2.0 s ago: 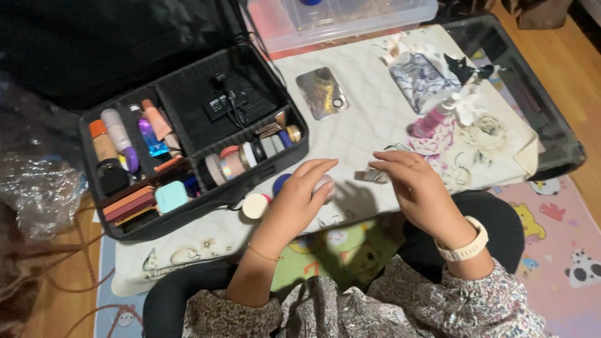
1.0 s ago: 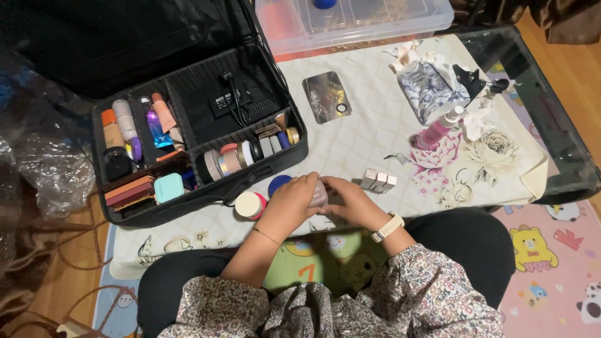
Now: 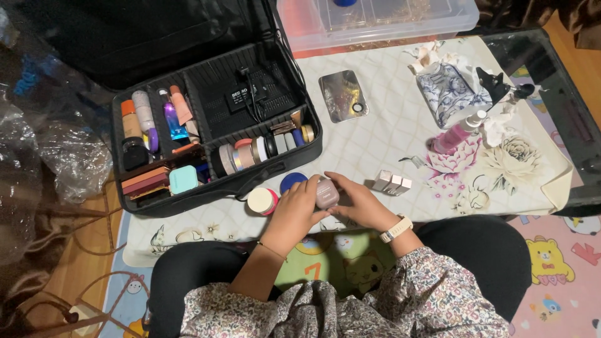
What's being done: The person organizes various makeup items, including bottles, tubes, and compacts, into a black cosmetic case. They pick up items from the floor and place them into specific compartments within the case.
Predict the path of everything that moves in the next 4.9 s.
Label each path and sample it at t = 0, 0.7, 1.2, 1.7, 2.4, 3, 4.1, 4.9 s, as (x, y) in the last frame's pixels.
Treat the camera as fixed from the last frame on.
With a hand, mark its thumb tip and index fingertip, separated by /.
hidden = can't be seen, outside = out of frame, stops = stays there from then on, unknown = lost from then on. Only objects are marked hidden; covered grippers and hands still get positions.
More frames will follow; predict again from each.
stack of mauve square compacts: (326, 193) (327, 195) (327, 194) (326, 194) (324, 195) (325, 195) (297, 172) (145, 114)
left hand: (326, 216)/(317, 175) (327, 217)/(319, 176) (327, 215)/(321, 181) (329, 214)/(322, 180) (325, 215)/(319, 180) (326, 208)/(306, 187) (292, 184)/(283, 169) (137, 109)/(136, 102)
right hand: (328, 213)/(325, 171) (327, 214)/(325, 173) (327, 219)/(327, 175) (326, 213)/(328, 180) (326, 215)/(327, 180) (330, 223)/(329, 178) (306, 177)/(299, 170) (136, 103)/(150, 106)

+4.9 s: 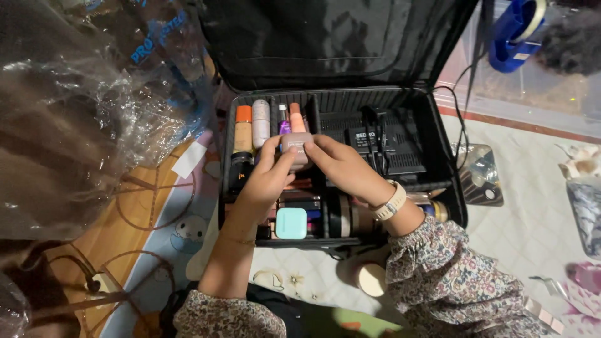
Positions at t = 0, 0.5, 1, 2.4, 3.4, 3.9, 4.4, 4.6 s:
stack of mauve square compacts: (297, 150) (281, 150) (275, 150) (288, 153) (301, 142) (302, 143) (290, 152) (289, 154)
bunch of peach and beige makeup tubes: (297, 119) (297, 119) (297, 122) (285, 115) stops
left hand: (295, 144)/(286, 129) (278, 138)/(276, 127) (270, 140)/(270, 130) (288, 149)/(273, 145) (265, 160)/(267, 142) (280, 169)/(281, 142) (285, 145)/(271, 140) (283, 147)/(274, 142)
right hand: (304, 143)/(302, 141) (311, 152)/(308, 148) (297, 168)/(298, 150) (294, 180)/(277, 133) (302, 170)/(295, 126) (303, 173)/(295, 127) (294, 179)/(280, 133) (298, 181)/(276, 131)

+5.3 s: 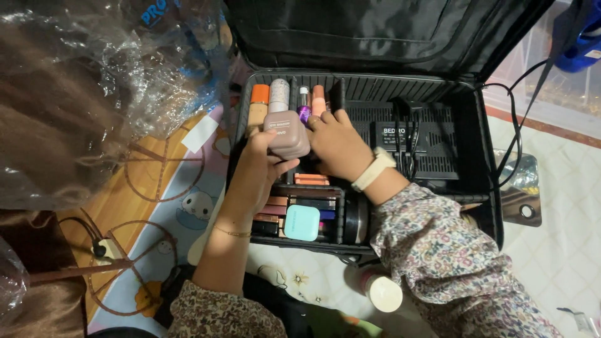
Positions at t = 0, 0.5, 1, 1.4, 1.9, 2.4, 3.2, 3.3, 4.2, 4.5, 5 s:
stack of mauve square compacts: (286, 134) (287, 138) (293, 140) (302, 127) (297, 122) (293, 124) (240, 120) (235, 122) (267, 135) (282, 140) (314, 144)
left hand: (276, 124)/(269, 114) (274, 128)/(270, 115) (286, 134)/(283, 117) (287, 110)/(294, 111) (267, 109)/(295, 108) (267, 110)/(295, 108) (208, 120)/(239, 114) (214, 116)/(219, 137) (237, 123)/(271, 122) (260, 131)/(275, 122) (311, 139)/(308, 123)
right hand: (322, 165)/(310, 137) (311, 150)/(309, 126) (321, 138)/(315, 115) (321, 137)/(329, 126) (328, 146)/(324, 113) (326, 166)/(325, 158) (302, 148)/(309, 142) (301, 149)/(308, 140) (319, 141)/(320, 148) (327, 144)/(330, 144) (336, 142)/(335, 126)

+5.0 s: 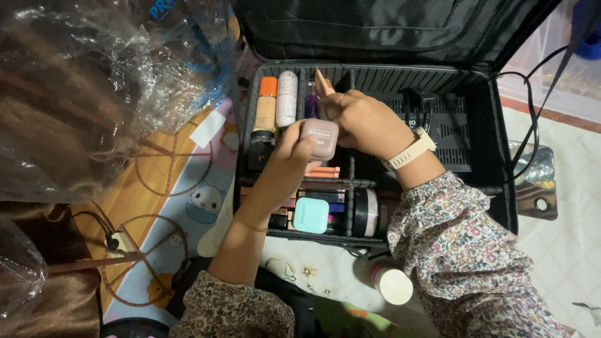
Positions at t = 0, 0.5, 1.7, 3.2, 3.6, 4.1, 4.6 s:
stack of mauve square compacts: (319, 140) (337, 150) (336, 148) stops
bunch of peach and beige makeup tubes: (325, 89) (327, 89) (329, 90) (341, 87) (390, 84) (396, 95) (390, 110)
left hand: (316, 135)/(313, 119) (336, 158)/(331, 139) (341, 158)/(322, 126) (341, 156)/(319, 130) (347, 155)/(326, 128) stops
right hand: (341, 138)/(341, 122) (338, 132)/(335, 133) (342, 138)/(337, 133) (353, 104)/(359, 100) (417, 89)/(422, 77) (420, 111)/(429, 96) (417, 125)/(419, 113)

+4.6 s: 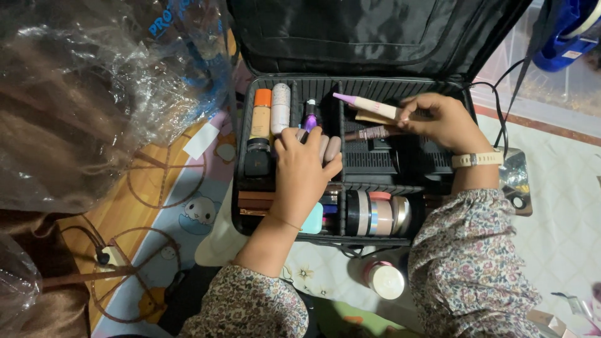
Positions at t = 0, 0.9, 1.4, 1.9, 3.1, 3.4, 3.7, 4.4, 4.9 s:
stack of mauve square compacts: (326, 147) (321, 149) (317, 155) (318, 157) (317, 158) (315, 159) (317, 161) stops
shiny purple and blue tube: (311, 121) (311, 121) (311, 121) (307, 122) (308, 124) (307, 113) (305, 115) (322, 104) (322, 104)
left hand: (338, 156)/(318, 132) (320, 157)/(309, 130) (306, 168)/(310, 145) (302, 162)/(309, 148) (307, 161)/(311, 147) (307, 158)/(307, 155) (309, 158)/(309, 149) (323, 171)/(314, 162) (320, 170)/(317, 147)
right hand: (402, 130)/(403, 119) (331, 170)/(322, 135) (332, 172)/(328, 147) (323, 127)/(316, 123) (313, 132)/(308, 121) (312, 120)/(306, 107) (309, 117)/(304, 108) (335, 161)/(333, 149) (327, 123)/(331, 121)

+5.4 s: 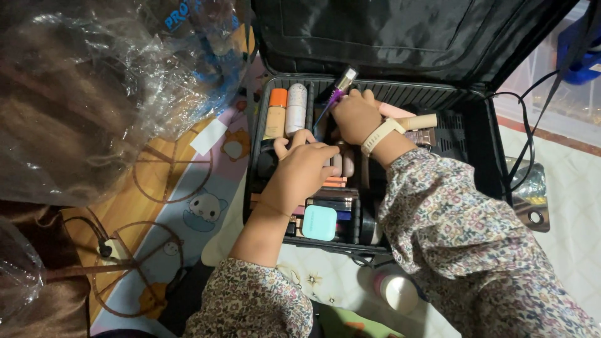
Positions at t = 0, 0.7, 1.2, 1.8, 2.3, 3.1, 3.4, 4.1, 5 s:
shiny purple and blue tube: (335, 99) (335, 99) (335, 99) (335, 99) (335, 99) (335, 99) (335, 99) (338, 101) (320, 134)
black and beige foundation tube: hidden (346, 129) (365, 116) (379, 119) (389, 113) (375, 121) (345, 131) (272, 115) (300, 128)
left hand: (337, 172)/(337, 154) (339, 173)/(334, 162) (347, 164)/(343, 160) (350, 173)/(345, 158) (320, 158)/(333, 146) (328, 140)/(332, 114) (347, 154)/(338, 139) (279, 138)/(272, 131) (329, 145)/(305, 137)
right hand: (341, 118)/(341, 120) (342, 98)/(350, 92) (380, 82)/(384, 81) (403, 88)/(407, 93) (429, 82)/(424, 87) (406, 90)/(404, 94) (372, 101)/(365, 100) (338, 113)/(331, 115) (325, 150)/(323, 122)

